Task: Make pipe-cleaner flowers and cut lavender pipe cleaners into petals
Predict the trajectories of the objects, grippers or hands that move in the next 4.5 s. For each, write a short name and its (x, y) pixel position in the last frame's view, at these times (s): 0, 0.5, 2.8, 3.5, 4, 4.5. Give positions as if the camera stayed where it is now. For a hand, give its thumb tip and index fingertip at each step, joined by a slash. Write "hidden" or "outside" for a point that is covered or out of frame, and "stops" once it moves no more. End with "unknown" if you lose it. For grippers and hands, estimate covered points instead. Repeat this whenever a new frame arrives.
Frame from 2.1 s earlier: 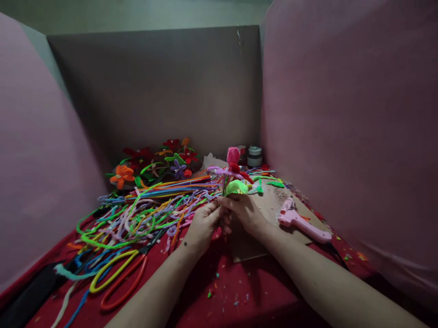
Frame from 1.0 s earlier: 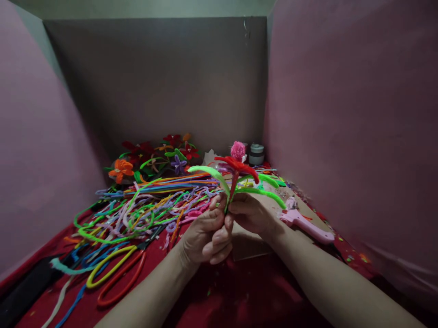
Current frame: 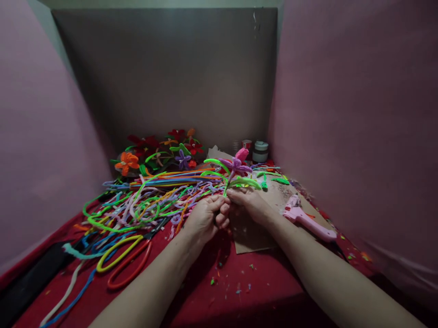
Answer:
pipe-cleaner flower bouquet: (233, 175) (235, 173) (235, 190) stops
scissors with red and yellow handles: (133, 252) (133, 252) (160, 244) (191, 212) (183, 192) (169, 208)
lavender pipe cleaner: hidden hidden hidden (218, 178) (203, 176) (203, 192)
left hand: (228, 198)/(228, 203) (228, 201)/(230, 203) (168, 261)/(175, 249) (212, 213)/(205, 206) (206, 190)/(193, 185) (187, 211)/(184, 207)

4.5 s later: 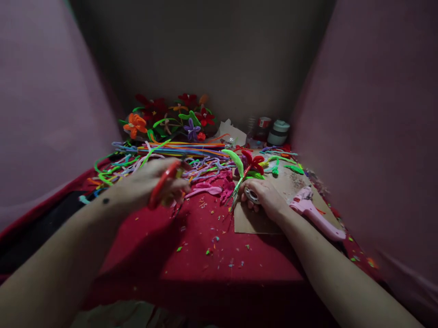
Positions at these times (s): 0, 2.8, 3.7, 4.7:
pipe-cleaner flower bouquet: (245, 169) (237, 177) stops
scissors with red and yellow handles: (170, 180) (152, 211) (147, 211) (147, 211)
left hand: (189, 185)/(187, 180) (158, 204)/(157, 203) (242, 197)/(241, 194) (231, 191)/(223, 199)

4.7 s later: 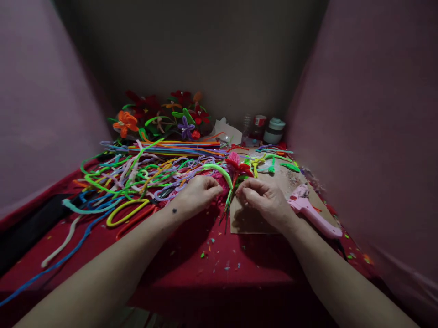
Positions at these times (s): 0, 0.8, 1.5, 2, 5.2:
pipe-cleaner flower bouquet: (234, 173) (233, 159) (226, 144) (217, 154) (220, 151)
left hand: (227, 191)/(219, 198) (229, 196)/(225, 204) (218, 170)/(215, 169) (221, 178)/(217, 180) unknown
right hand: (244, 191)/(239, 197) (236, 193)/(231, 190) (219, 174)/(216, 177) (214, 187)/(209, 188) (222, 179)/(225, 191)

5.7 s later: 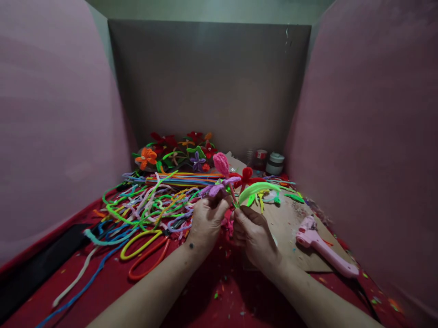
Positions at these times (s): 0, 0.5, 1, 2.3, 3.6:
pipe-cleaner flower bouquet: (233, 186) (231, 186) (230, 187) (246, 179) (249, 189)
left hand: (230, 199)/(230, 204) (233, 202)/(235, 201) (233, 204)/(236, 201) (230, 203)/(226, 191) unknown
right hand: (235, 209)/(237, 220) (235, 209)/(239, 221) (236, 208)/(240, 222) (248, 196)/(246, 194) (248, 201)/(248, 204)

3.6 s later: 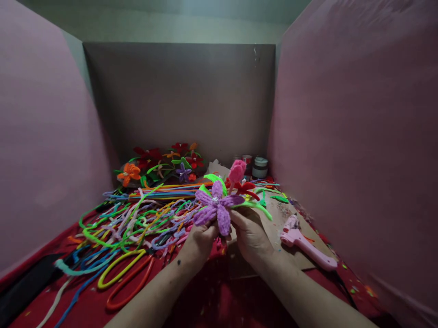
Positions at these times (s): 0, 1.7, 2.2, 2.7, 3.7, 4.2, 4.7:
pipe-cleaner flower bouquet: (227, 198) (220, 194) (237, 199) (233, 192) (227, 194) (227, 193) (232, 192)
right hand: (227, 210)/(227, 212) (218, 217)/(218, 218) (224, 216)/(221, 215) (224, 214)/(227, 225) stops

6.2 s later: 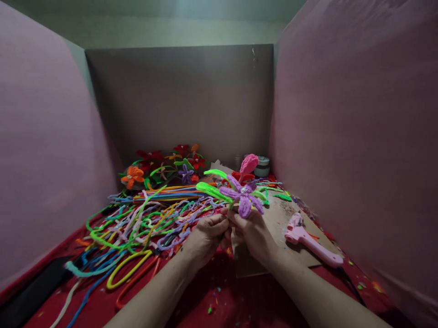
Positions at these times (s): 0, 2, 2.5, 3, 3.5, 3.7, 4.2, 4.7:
pipe-cleaner flower bouquet: (237, 190) (235, 190) (238, 192) (230, 192) (230, 200) (230, 201) (229, 202) (226, 199)
left hand: (231, 220)/(229, 233) (233, 221)/(233, 227) (234, 222)/(236, 229) (231, 219)/(234, 224) (230, 214)/(227, 230) (228, 215)/(223, 231) (223, 215)/(226, 229) (221, 214)/(226, 227)

